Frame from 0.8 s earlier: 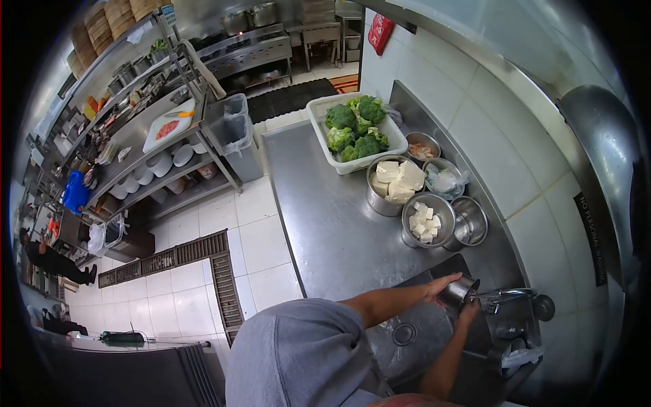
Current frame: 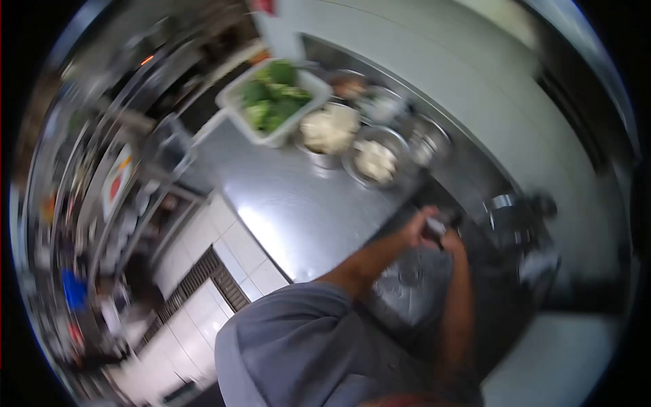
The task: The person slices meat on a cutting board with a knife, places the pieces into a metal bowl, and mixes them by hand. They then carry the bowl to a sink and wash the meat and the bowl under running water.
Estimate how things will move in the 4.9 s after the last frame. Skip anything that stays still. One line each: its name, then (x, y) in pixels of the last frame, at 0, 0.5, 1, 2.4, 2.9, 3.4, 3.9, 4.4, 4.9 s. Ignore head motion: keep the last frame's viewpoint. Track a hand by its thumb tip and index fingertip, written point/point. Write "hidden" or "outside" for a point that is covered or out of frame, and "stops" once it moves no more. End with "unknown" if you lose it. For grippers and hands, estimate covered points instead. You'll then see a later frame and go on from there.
small stainless steel container: (438, 226) (446, 217) (439, 216) (451, 243) (451, 241) (442, 234) (437, 243) (436, 238) (445, 223)
left hand: (434, 207)/(441, 217) (433, 198)/(447, 210) (429, 208)/(448, 228) (432, 237)/(430, 228) (427, 222)/(422, 217) (435, 218)/(446, 227) (430, 225)/(444, 237) (436, 222)/(441, 227) (450, 220)/(450, 201)
right hand: (438, 235)/(435, 227) (443, 241)/(444, 234) (459, 232)/(470, 229) (450, 237)/(454, 234) (466, 239)/(473, 238) (456, 232)/(472, 223) (445, 230)/(448, 223) (453, 224)/(453, 224) (442, 230)/(441, 226)

